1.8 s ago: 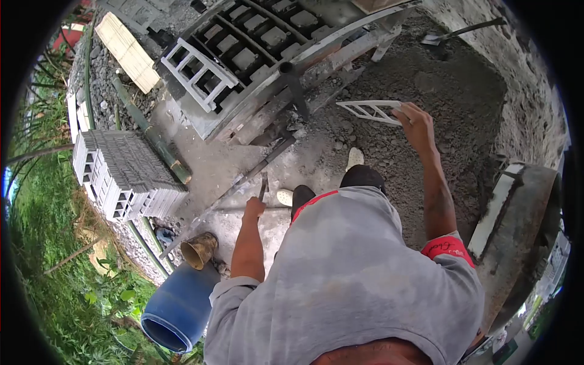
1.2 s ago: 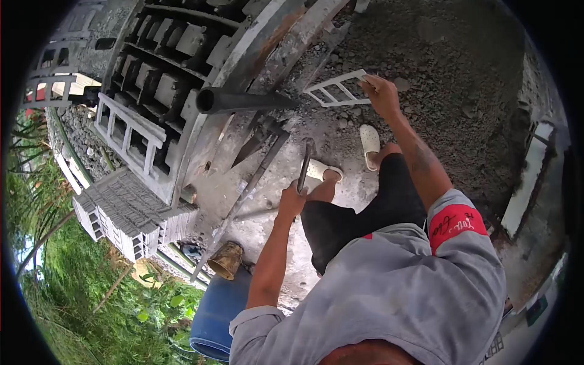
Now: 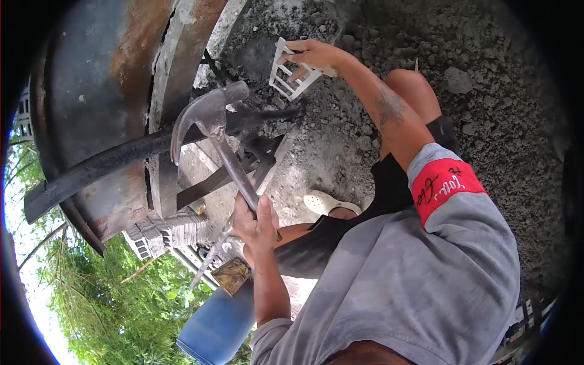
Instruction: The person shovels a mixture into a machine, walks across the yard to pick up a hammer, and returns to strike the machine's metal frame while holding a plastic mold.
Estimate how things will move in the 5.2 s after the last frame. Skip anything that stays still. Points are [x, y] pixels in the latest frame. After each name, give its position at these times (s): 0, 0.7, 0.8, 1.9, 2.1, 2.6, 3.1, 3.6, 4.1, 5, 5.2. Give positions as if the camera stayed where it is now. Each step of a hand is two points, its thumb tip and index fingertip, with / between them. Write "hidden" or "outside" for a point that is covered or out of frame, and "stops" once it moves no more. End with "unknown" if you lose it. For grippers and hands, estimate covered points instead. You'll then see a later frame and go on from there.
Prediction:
metal claw hammer: [224, 151] [212, 145] [214, 150] [312, 77] [333, 43] [327, 47] [298, 64] [207, 113] [218, 109] [217, 133] [247, 109]
white ladder-shaped mold frame: [294, 70] [278, 72] [272, 72] [290, 63] [295, 76] [294, 79] [294, 73] [273, 76] [274, 79] [279, 72] [281, 75]
left hand: [262, 196]/[253, 185] [266, 183]/[251, 171] [268, 182]/[253, 171] [295, 108]/[300, 79] [315, 85]/[319, 47] [315, 88]/[321, 45] [292, 103]/[288, 69] [245, 141]/[218, 111] [253, 128]/[246, 117] [250, 142]/[242, 139] [261, 122]/[265, 129]
right hand: [293, 57]/[284, 48] [278, 103]/[272, 50] [275, 101]/[270, 50] [299, 89]/[295, 78] [297, 86]/[294, 71] [298, 87]/[294, 77] [298, 81]/[290, 66] [289, 95]/[276, 76] [288, 94]/[277, 80] [291, 89]/[287, 89] [287, 89]/[287, 89]

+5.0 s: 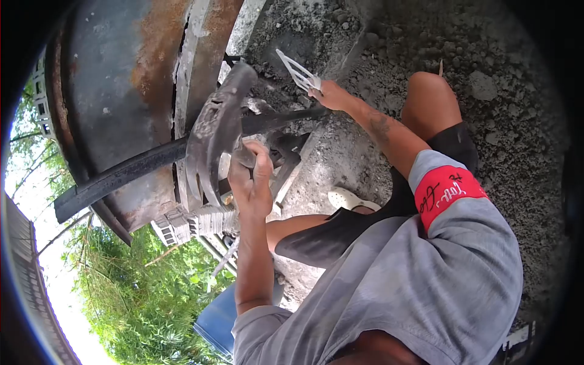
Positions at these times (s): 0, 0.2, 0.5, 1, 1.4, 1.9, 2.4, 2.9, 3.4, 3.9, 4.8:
metal claw hammer: [235, 146] [263, 122] [304, 111] [303, 112] [299, 111] [307, 86] [302, 68] [311, 87] [321, 100] [320, 103] [281, 162]
white ladder-shaped mold frame: [301, 74] [303, 77] [293, 78] [296, 75] [303, 78] [307, 79] [312, 82] [320, 92] [306, 80] [310, 80] [332, 52]
left hand: [266, 156]/[260, 150] [275, 137]/[281, 140] [306, 124]/[303, 134] [302, 128]/[299, 139] [299, 119]/[292, 130] [310, 103]/[294, 110] [312, 93]/[295, 100] [324, 97]/[308, 106] [321, 115]/[305, 118] [317, 114]/[302, 119] [287, 171]/[289, 184]
right hand: [313, 92]/[310, 91] [309, 92]/[309, 91] [308, 96]/[306, 94] [311, 96]/[303, 89] [314, 89]/[309, 82] [311, 92]/[309, 87] [312, 94]/[311, 89] [313, 93]/[311, 86] [311, 97]/[308, 88] [313, 94]/[306, 87] [325, 59]/[324, 58]

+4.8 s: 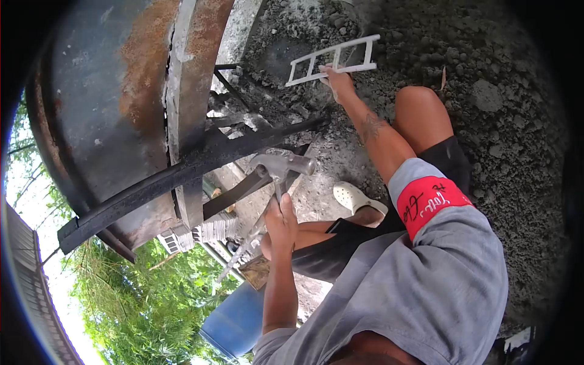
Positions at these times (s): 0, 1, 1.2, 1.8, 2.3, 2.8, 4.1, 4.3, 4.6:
metal claw hammer: [279, 184] [238, 164] [239, 163] [261, 189] [266, 205] [281, 160] [286, 152] [244, 207] [280, 151]
white ladder-shaped mold frame: [330, 61] [307, 69] [291, 83] [280, 118] [282, 110] [283, 109] [291, 106] [294, 101] [292, 101]
left hand: [285, 195]/[288, 205] [241, 173]/[254, 177] [242, 172]/[256, 176] [264, 193]/[270, 194] [275, 183]/[277, 190] [272, 180]/[276, 185] [290, 160]/[287, 171] [258, 196]/[271, 195] [288, 160]/[287, 168]
right hand: [323, 69]/[322, 68] [312, 87]/[311, 85] [306, 104]/[301, 98] [303, 128]/[301, 123] [305, 121]/[303, 117] [303, 124]/[301, 119] [305, 118]/[305, 111] [308, 116]/[307, 112] [307, 110]/[307, 105]

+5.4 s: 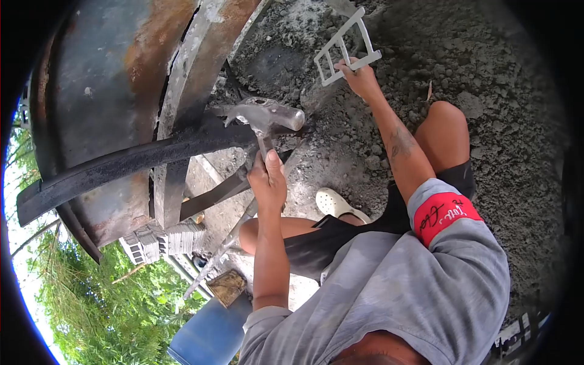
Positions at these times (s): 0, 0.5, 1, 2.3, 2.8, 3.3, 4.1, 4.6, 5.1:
metal claw hammer: [265, 142] [274, 112] [272, 50] outside [265, 12] [315, 89] [270, 6] [319, 96] [322, 118]
white ladder-shaped mold frame: [345, 48] [365, 36] [432, 42] [415, 47] [438, 51] [448, 65] [436, 60] [448, 66] [452, 63]
left hand: [268, 152]/[277, 163] [285, 129]/[286, 139] [316, 81]/[298, 74] outside [309, 40]/[304, 40] [326, 112]/[324, 116] [313, 47]/[312, 54] [327, 115]/[325, 117] [327, 130]/[325, 138]
right hand: [341, 68]/[340, 66] [354, 53]/[352, 54] [431, 34]/[429, 33] [436, 29]/[429, 27] [458, 38]/[454, 31] [472, 49]/[468, 42] [460, 42]/[456, 33] [473, 48]/[470, 40] [474, 50]/[469, 44]

